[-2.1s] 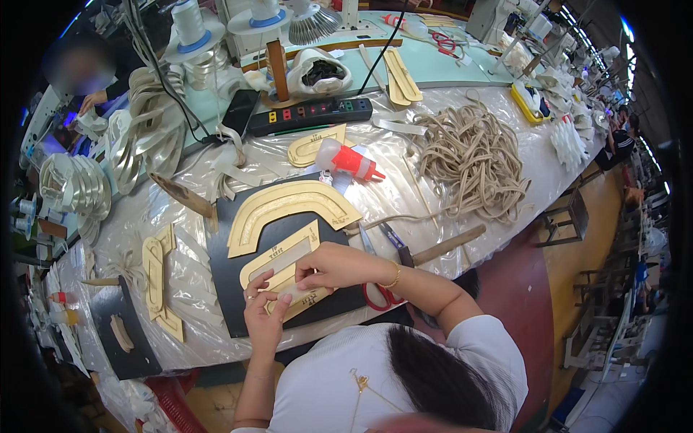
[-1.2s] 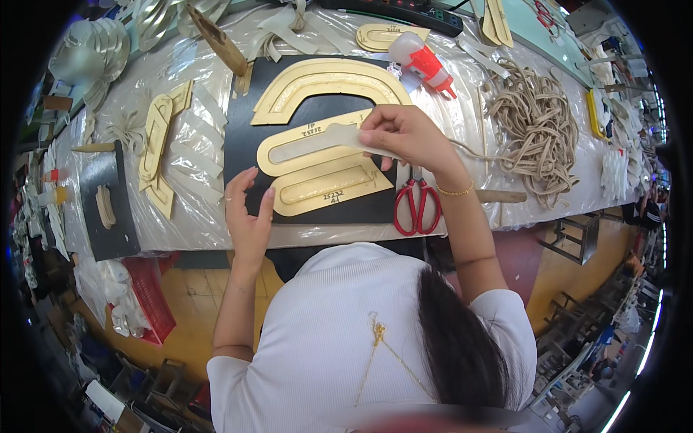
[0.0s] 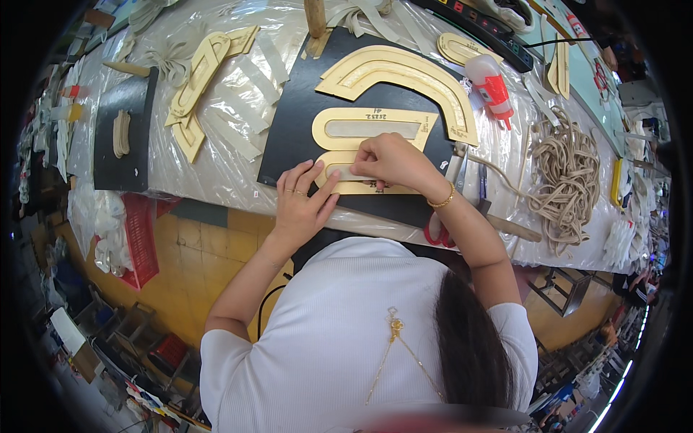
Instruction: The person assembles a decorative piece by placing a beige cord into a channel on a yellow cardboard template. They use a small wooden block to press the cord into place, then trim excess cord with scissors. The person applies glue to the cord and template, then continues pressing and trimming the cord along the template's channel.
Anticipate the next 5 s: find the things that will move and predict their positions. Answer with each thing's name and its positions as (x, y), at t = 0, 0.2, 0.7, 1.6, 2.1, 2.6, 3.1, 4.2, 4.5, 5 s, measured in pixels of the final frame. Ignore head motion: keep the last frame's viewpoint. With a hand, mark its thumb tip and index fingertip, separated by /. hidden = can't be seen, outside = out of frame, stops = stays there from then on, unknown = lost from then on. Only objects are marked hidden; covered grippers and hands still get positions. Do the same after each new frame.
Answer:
yellow slotted cardboard template: (366, 183) (365, 184) (372, 178) (379, 176) (387, 180) (400, 178) (396, 173) (393, 140) (387, 137) (403, 135)
yellow slotted cardboard template: (371, 128) (371, 128) (371, 128) (371, 128) (371, 128) (372, 125) (343, 143) (353, 174) (361, 178) (378, 185)
pale gray fabric strip: (358, 172) (360, 173) (369, 172) (373, 173) (385, 176) (394, 174) (382, 171) (390, 143) (385, 140) (392, 136)
red-handled scissors: (442, 216) (442, 216) (442, 216) (442, 216) (442, 216) (444, 199) (485, 236) (517, 220) stops
long beige braided cord: (565, 179) (565, 179) (565, 179) (565, 179) (565, 179) (565, 179) (565, 179) (477, 179) (506, 160) (390, 154)
left hand: (332, 197)/(338, 173) (334, 196)/(338, 172) (332, 192)/(336, 170) (344, 200)/(344, 165) (375, 216)/(381, 173) (376, 205)/(402, 155) (376, 199)/(372, 148) (396, 161)/(379, 115) (374, 202)/(383, 152) (375, 170)/(377, 132)
right hand: (354, 170)/(364, 173) (353, 171)/(363, 171) (404, 170)/(407, 160) (431, 171)/(444, 150) (394, 214)/(399, 176) (434, 222)/(454, 193) (482, 253)/(497, 229) (476, 182)/(481, 170) (503, 167)/(508, 160) (404, 175)/(401, 148)

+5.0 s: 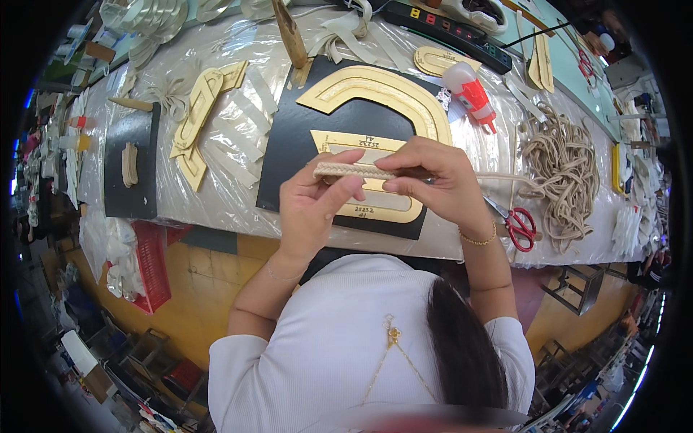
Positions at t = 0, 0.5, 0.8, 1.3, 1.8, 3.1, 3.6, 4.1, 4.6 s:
yellow slotted cardboard template: (366, 148) (366, 148) (366, 148) (366, 148) (360, 156) hidden (355, 168) stops
long beige braided cord: (374, 171) (380, 189) (376, 193) (378, 161) (389, 152) (376, 159) stops
left hand: (352, 187)/(354, 152) (356, 188)/(351, 161) (342, 180)/(345, 162) (357, 166)/(359, 143) (321, 159)/(320, 143) unknown
right hand: (382, 189)/(375, 164) (398, 198)/(391, 183) (397, 199)/(381, 191) (383, 170)/(380, 151) (380, 151)/(383, 143) (355, 163)/(356, 153) stops

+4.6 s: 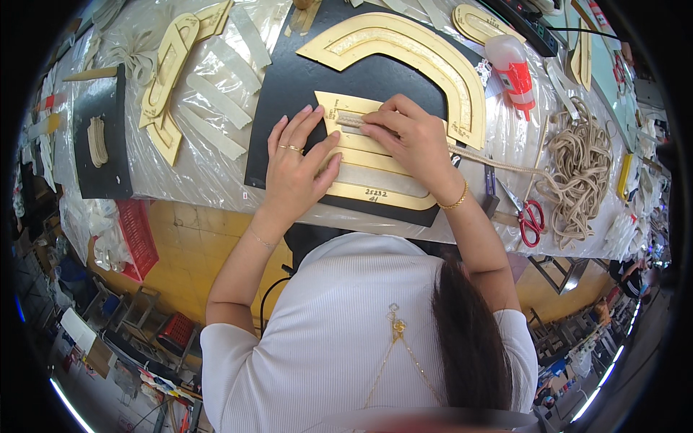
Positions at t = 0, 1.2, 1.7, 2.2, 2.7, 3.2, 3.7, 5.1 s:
yellow slotted cardboard template: (364, 139) (364, 140) (372, 136) (372, 134) (393, 127) (395, 128) (377, 131) (387, 134)
long beige braided cord: (395, 130) (392, 131) (393, 130) (394, 130) (405, 135) (406, 137) (393, 140) (450, 145)
left hand: (333, 157)/(336, 136) (334, 155)/(343, 121) (333, 151)/(346, 119) (339, 151)/(349, 116) (368, 164)/(380, 125) (377, 166)/(380, 123) (372, 172)/(380, 133) (376, 136)/(381, 103)
right hand: (364, 129)/(369, 122) (365, 133)/(367, 123) (381, 137)/(382, 131) (379, 134)/(381, 130) (426, 145)/(427, 136) (424, 144)/(426, 135) (406, 150)/(410, 142) (526, 231)/(535, 213)

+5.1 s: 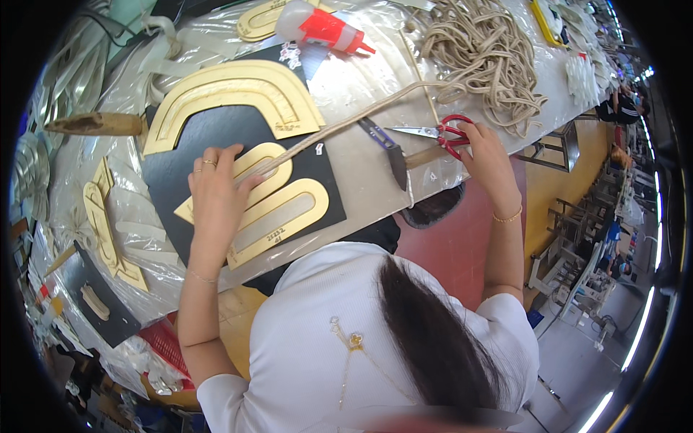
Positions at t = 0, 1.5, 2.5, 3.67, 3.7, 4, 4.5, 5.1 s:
yellow slotted cardboard template: (244, 179) (270, 227) (266, 212) (229, 156) stops
red-handled scissors: (442, 133) (349, 170) (365, 176) (421, 137) stops
long beige braided cord: (325, 133) (346, 112) (477, 56) (414, 132) (415, 137) (403, 178) (363, 178) (258, 222)
left hand: (255, 177)/(239, 150) (306, 185)/(304, 163) (293, 183)/(290, 168) (430, 169)/(432, 117) (430, 181)/(432, 129) (385, 198)/(385, 176) (254, 233)/(256, 220) (242, 245)/(241, 228)
right hand: (467, 148)/(462, 126) (350, 210)/(370, 150) (357, 209)/(376, 175) (436, 151)/(432, 129) (441, 159)/(435, 136) (438, 191)/(432, 178) (466, 153)/(461, 152) (248, 250)/(239, 222)

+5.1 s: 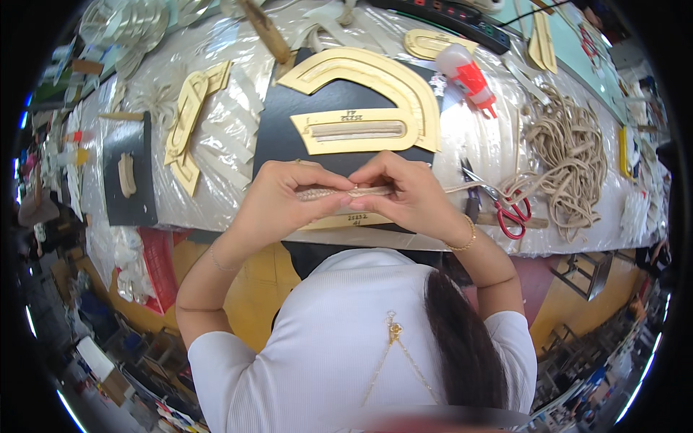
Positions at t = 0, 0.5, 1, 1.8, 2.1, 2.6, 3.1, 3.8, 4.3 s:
yellow slotted cardboard template: (355, 131) (355, 131) (356, 138) (327, 158) (329, 158) (331, 158) (331, 158) (344, 156) (332, 157)
long beige braided cord: (357, 193) (374, 206) (604, 190) (358, 150) (352, 151) (352, 153) (349, 153) (371, 154) (367, 155)
left hand: (342, 200)/(347, 186) (328, 216)/(336, 200) (339, 178)/(332, 139) (324, 193)/(312, 158) (318, 191)/(311, 161) (315, 184)/(312, 155) (331, 187)/(320, 151) (352, 185)/(339, 147) (356, 179)/(353, 145)
right hand: (347, 206)/(350, 180) (393, 216)/(391, 198) (637, 158)/(641, 140) (340, 153)/(338, 144) (339, 153)/(337, 144) (339, 154)/(335, 146) (359, 161)/(337, 150) (393, 160)/(371, 146) (387, 163)/(363, 150)

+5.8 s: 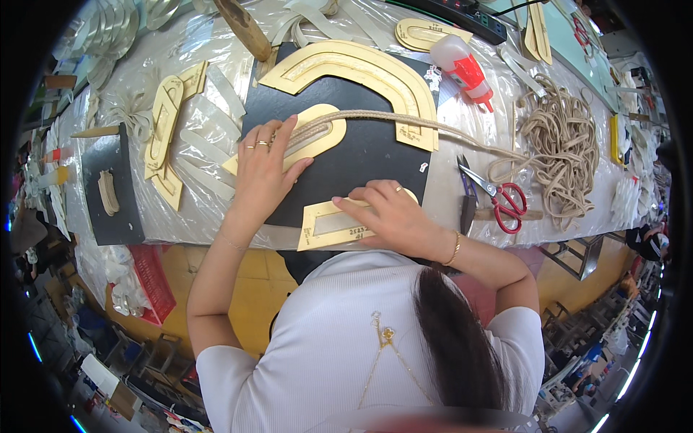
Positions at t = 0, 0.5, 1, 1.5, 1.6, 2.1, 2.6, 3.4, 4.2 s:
yellow slotted cardboard template: (292, 142) (341, 193) (331, 203) (335, 200) (335, 201) (337, 200) (340, 201) stops
yellow slotted cardboard template: (354, 220) (366, 58) stops
long beige braided cord: (363, 115) (365, 139) (348, 148) (342, 155) stops
left hand: (305, 161)/(294, 116) (332, 194)/(327, 162) (321, 192)/(343, 177) (325, 197)/(338, 175) (326, 197)/(337, 176) (322, 193)/(331, 179) (326, 196)/(334, 175) (335, 197)/(338, 177) (324, 193)/(328, 170)
right hand: (365, 246)/(335, 199) (368, 138)/(354, 113) (363, 148)/(355, 142) (353, 154)/(351, 146) (351, 155)/(351, 147) (348, 155)/(348, 148) (347, 161)/(351, 156) (346, 159)/(347, 152) (348, 164)/(344, 154)

